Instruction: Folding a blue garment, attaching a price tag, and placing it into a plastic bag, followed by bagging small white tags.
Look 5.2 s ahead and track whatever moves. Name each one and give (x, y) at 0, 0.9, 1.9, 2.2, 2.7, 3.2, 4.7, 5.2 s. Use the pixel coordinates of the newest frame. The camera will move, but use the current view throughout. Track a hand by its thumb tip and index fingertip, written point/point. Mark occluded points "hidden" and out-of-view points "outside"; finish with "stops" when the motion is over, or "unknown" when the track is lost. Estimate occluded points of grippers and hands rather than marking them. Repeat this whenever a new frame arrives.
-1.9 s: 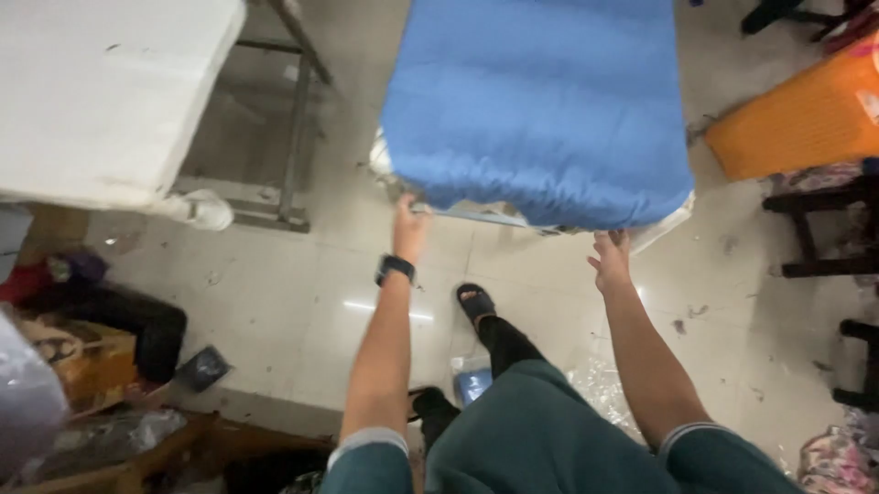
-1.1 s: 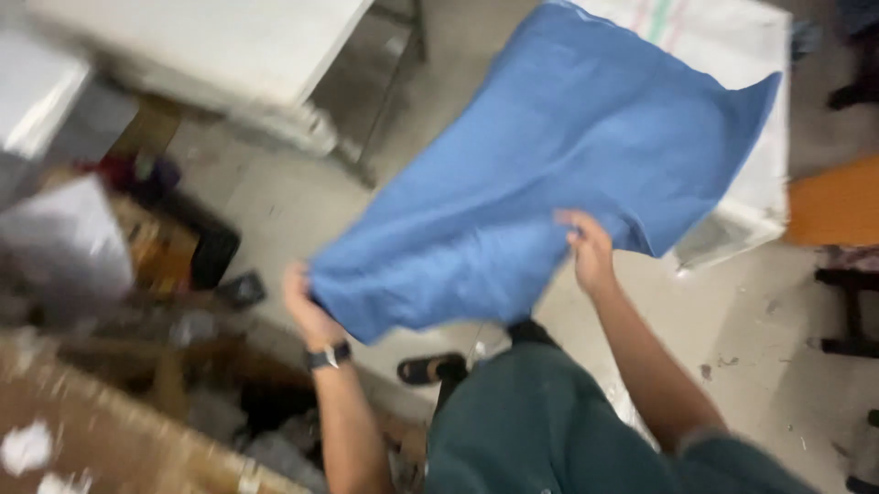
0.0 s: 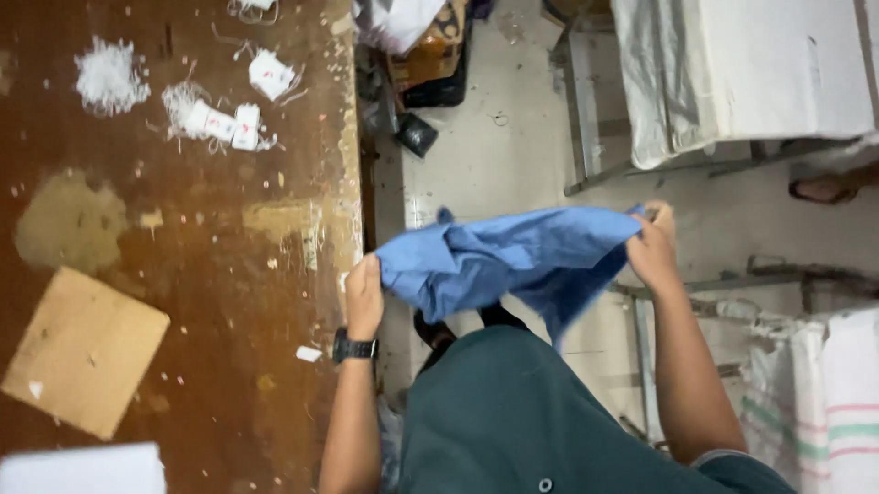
blue skirt: (508, 261) (203, 374) (257, 380) (282, 378) (196, 390) (131, 406) (253, 388) (259, 386)
left hand: (375, 262)/(387, 270) outside outside outside outside outside (278, 255)/(264, 246) (338, 234)/(301, 232)
right hand: (630, 234)/(626, 221) outside (384, 280)/(391, 285) (443, 234)/(439, 227) (157, 153)/(176, 115) (50, 270)/(22, 272) (287, 199)/(277, 206) (253, 247)/(249, 256)

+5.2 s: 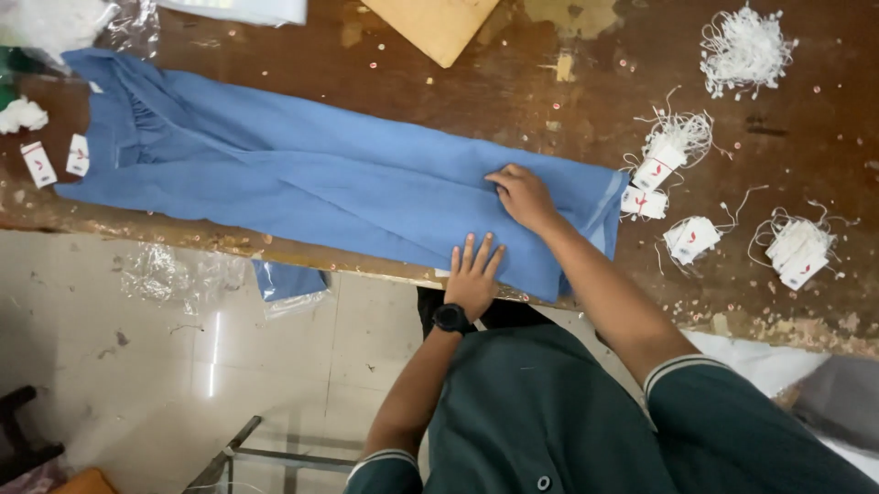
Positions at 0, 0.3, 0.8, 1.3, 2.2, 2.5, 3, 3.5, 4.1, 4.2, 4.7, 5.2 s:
blue skirt: (343, 178) (336, 186) (321, 195) (255, 174) (149, 163) (162, 168) (228, 188) (276, 161) (288, 146) (302, 156) (327, 193) (323, 180)
left hand: (492, 282)/(503, 247) (519, 301)/(521, 258) (523, 287)/(531, 256) (294, 232)/(297, 230) (93, 192)/(93, 203) (185, 254)/(176, 251) (228, 275)/(227, 268) (220, 146)/(208, 129) (303, 165)/(297, 134) (312, 216)/(309, 185) (374, 271)/(367, 230) (392, 206)/(403, 200)
right hand: (498, 188)/(488, 180) (500, 182)/(503, 186) (535, 175)/(515, 141) (311, 126)/(315, 130) (104, 96)/(98, 85) (209, 113)/(217, 93) (300, 137)/(271, 116) (281, 104)/(271, 54) (327, 215)/(326, 172) (348, 254)/(339, 207) (411, 248)/(389, 227) (422, 223)/(419, 207)

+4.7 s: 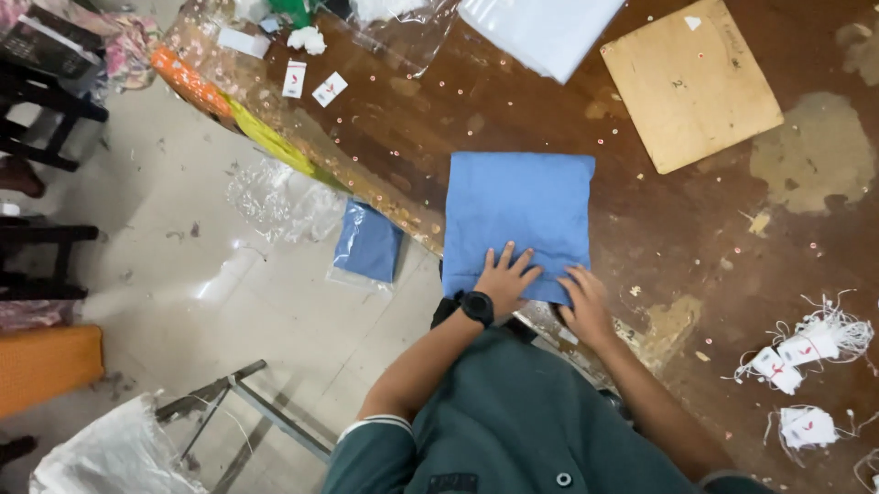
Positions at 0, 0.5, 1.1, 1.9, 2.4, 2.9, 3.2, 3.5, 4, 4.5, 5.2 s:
blue skirt: (519, 222) (518, 210) (526, 207) (484, 172) (457, 142) stops
stack of white price tags: (330, 89) (330, 89) (330, 89) (330, 89) (338, 85) (402, 146) (434, 178) (462, 190) (473, 177) (464, 158) (462, 162)
left hand: (522, 305)/(539, 269) (573, 261)/(581, 261) (584, 263)/(583, 267) (460, 231)/(470, 210) (324, 79)/(310, 59) (380, 115)/(380, 100) (417, 143)/(435, 139) (448, 167)/(463, 162) (455, 152)/(466, 141) (441, 121)/(458, 110) (437, 127)/(442, 116)
right hand: (562, 303)/(557, 276) (582, 287)/(587, 273) (590, 285)/(590, 271) (501, 241)/(510, 216) (426, 157)/(428, 147) (389, 157)/(388, 133) (411, 179)/(401, 164) (439, 197)/(432, 181) (447, 175)/(447, 160) (429, 159)/(429, 140) (442, 150)/(439, 144)

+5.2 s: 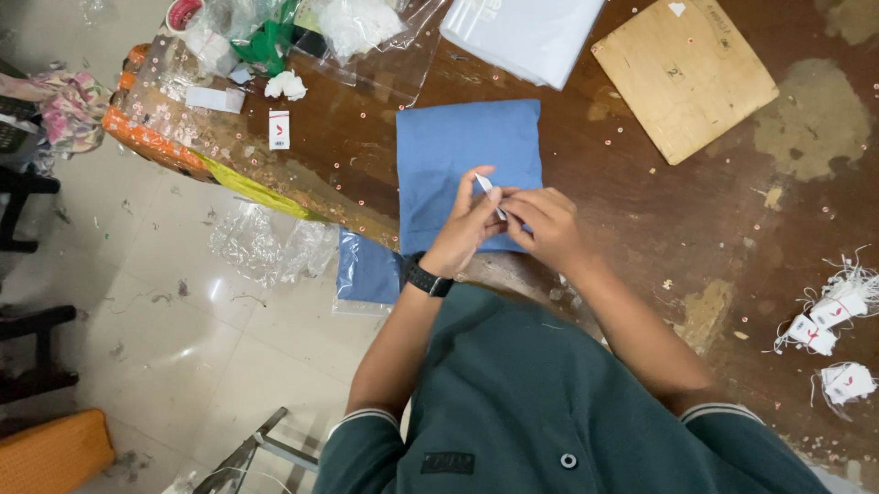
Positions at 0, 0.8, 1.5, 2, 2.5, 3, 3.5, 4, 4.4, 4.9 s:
stack of white price tags: (490, 196) (304, 115) stops
single white price tag: hidden (460, 168) (724, 296) (736, 276) (739, 269) (650, 253) (359, 339) (370, 388) (351, 404) (342, 404)
white tag string: hidden hidden hidden hidden hidden hidden hidden (361, 353) (354, 383) (338, 381)
left hand: (494, 189)/(490, 171) (354, 134)/(333, 128) (711, 302)/(701, 311) (746, 274)/(728, 279) (750, 264)/(734, 270) (652, 248)/(653, 260) (359, 340)/(365, 327) (361, 388)/(375, 387) (353, 401)/(345, 397) (342, 404)/(331, 404)
right hand: (504, 212)/(500, 206) (478, 176)/(475, 169) (726, 317)/(727, 309) outside outside (664, 246)/(651, 243) (378, 332)/(363, 330) (334, 305)/(323, 299) (353, 389)/(347, 375) (337, 390)/(344, 385)

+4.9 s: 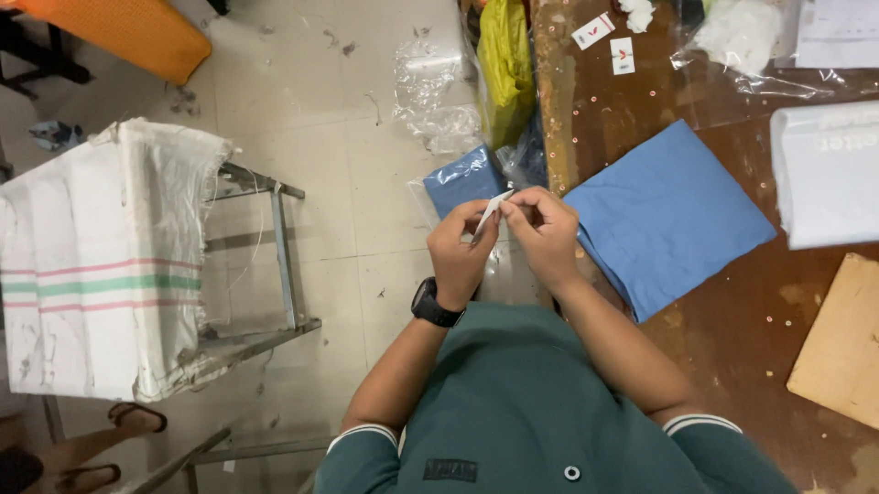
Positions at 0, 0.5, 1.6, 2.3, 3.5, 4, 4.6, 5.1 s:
blue skirt: (666, 217) (666, 217) (653, 250) (653, 251) (659, 255) stops
single white price tag: (492, 211) (514, 195) (654, 362) (643, 350) (618, 362) (636, 356) (639, 356) (620, 362)
white tag string: (507, 196) (534, 197) hidden (655, 339) (643, 338) (641, 348) (640, 339) (634, 336)
left hand: (497, 210)/(493, 201) (518, 202)/(521, 203) (663, 336)/(652, 329) (643, 324)/(650, 316) (677, 312)/(674, 307) (662, 330)/(682, 325) (663, 313)/(678, 306) (666, 308)/(679, 302)
right hand: (500, 201)/(504, 204) (543, 205)/(526, 201) (656, 356)/(655, 353) (651, 345)/(644, 338) (618, 370)/(622, 361) (641, 363)/(642, 362) (648, 362)/(649, 364) (634, 361)/(631, 359)

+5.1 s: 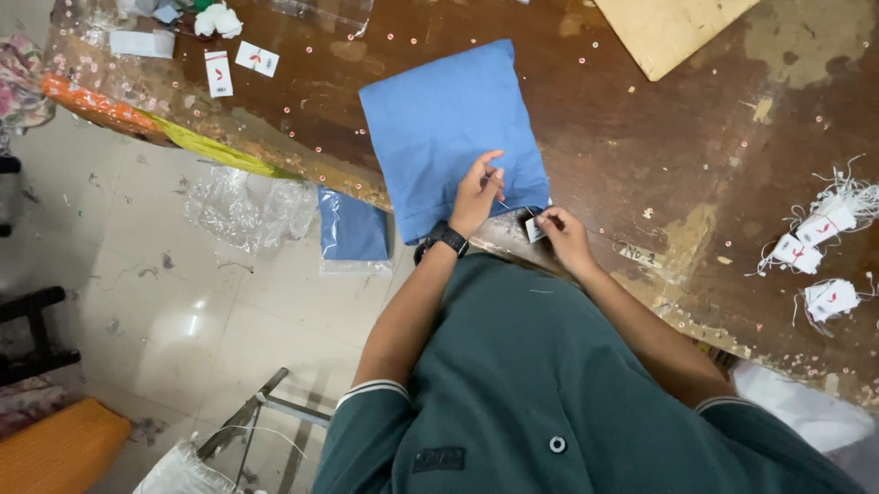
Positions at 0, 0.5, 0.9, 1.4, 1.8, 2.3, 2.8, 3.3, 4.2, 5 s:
blue skirt: (453, 137) (453, 137) (453, 137) (453, 137) (453, 137) (453, 137) (457, 143) (449, 128) (536, 70) (554, 114)
single white price tag: (536, 228) (530, 223) (533, 222) (532, 214) (533, 211) (528, 195) (522, 180) (516, 164) stops
clear plastic bag with white lettering: outside outside outside outside outside outside outside outside outside (433, 71)
left hand: (498, 171)/(501, 154) (501, 170)/(503, 155) (502, 173)/(507, 156) (525, 193)/(534, 173) (521, 193)/(533, 173) (528, 198)/(534, 179) (551, 211)/(554, 198) (403, 161)/(369, 156) outside (516, 164)/(498, 154)
right hand: (540, 217)/(539, 215) (538, 207)/(536, 205) (540, 206)/(538, 205) (537, 200)/(535, 200) (532, 197)/(533, 193) (535, 201)/(533, 197) (531, 217)/(544, 207) (501, 144)/(511, 115) (556, 125)/(568, 116) (512, 156)/(504, 168)

